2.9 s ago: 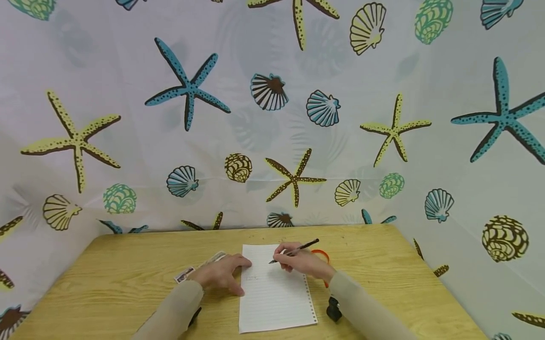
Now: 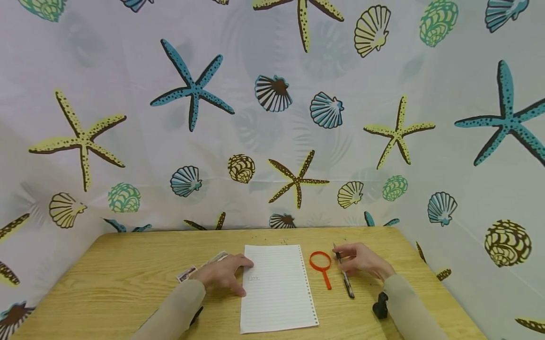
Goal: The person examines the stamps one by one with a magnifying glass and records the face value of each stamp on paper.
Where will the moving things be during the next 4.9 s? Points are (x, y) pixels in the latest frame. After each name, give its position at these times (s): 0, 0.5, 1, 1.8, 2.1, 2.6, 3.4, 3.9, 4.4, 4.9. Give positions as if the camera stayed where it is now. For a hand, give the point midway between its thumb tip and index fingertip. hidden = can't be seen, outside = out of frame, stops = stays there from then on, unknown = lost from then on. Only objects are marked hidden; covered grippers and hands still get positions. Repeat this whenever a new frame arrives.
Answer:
left hand: (239, 267) (239, 268) (239, 268) (239, 268) (238, 260) (227, 251) (214, 259) (214, 258) (212, 260) (209, 265)
right hand: (316, 249) (318, 251) (319, 252) (320, 251) (319, 252) (310, 261) (303, 266) (303, 267) (303, 264) (302, 263)

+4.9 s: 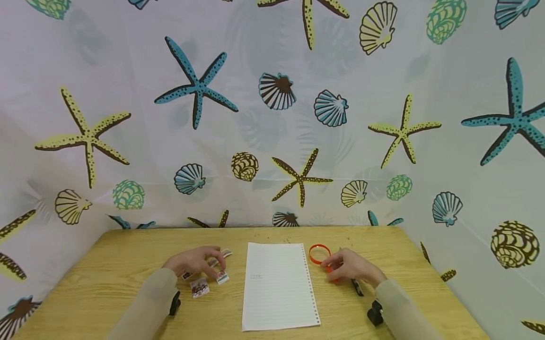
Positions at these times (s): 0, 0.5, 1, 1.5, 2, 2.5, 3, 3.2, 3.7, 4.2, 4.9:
orange magnifying glass: (325, 262) (310, 259) (294, 262) (276, 267) (258, 273) (248, 279) (240, 282) stops
right hand: (304, 261) (293, 260) (279, 263) (263, 268) (249, 273) (241, 278) (236, 282) stops

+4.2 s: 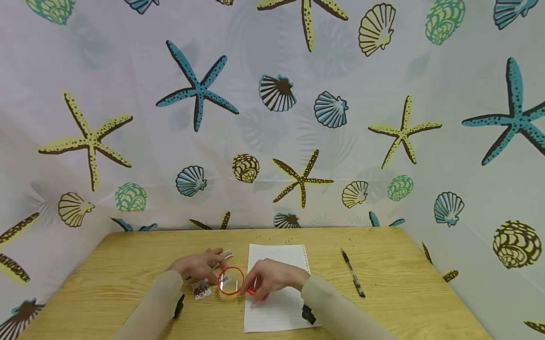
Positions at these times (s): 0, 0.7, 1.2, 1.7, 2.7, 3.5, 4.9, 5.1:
orange magnifying glass: (239, 285) (241, 286) (250, 281) (271, 273) (308, 264) (326, 264) stops
left hand: (212, 267) (212, 267) (216, 263) (215, 248) (238, 244) (248, 262) (246, 269) (246, 269)
right hand: (237, 284) (237, 285) (243, 281) (259, 274) (290, 264) (304, 262) (309, 263) (314, 259)

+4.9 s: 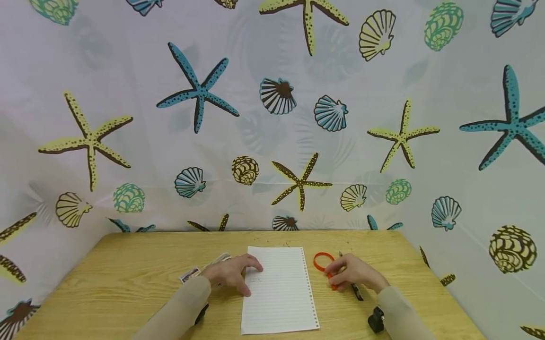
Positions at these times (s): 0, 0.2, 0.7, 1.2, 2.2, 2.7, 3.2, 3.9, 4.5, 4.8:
black pen: (352, 277) (352, 277) (352, 277) (350, 277) (354, 271) (341, 269) (327, 270) (312, 276) (309, 265) (307, 261)
right hand: (308, 265) (312, 261) (323, 262) (323, 263) (326, 257) (315, 252) (302, 253) (289, 260) (280, 257) (277, 251)

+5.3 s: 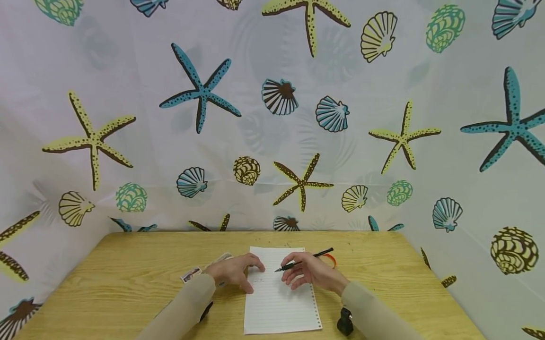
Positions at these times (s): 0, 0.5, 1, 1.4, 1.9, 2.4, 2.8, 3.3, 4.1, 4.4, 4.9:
black pen: (305, 260) (299, 263) (294, 262) stops
right hand: (271, 251) (265, 260) stops

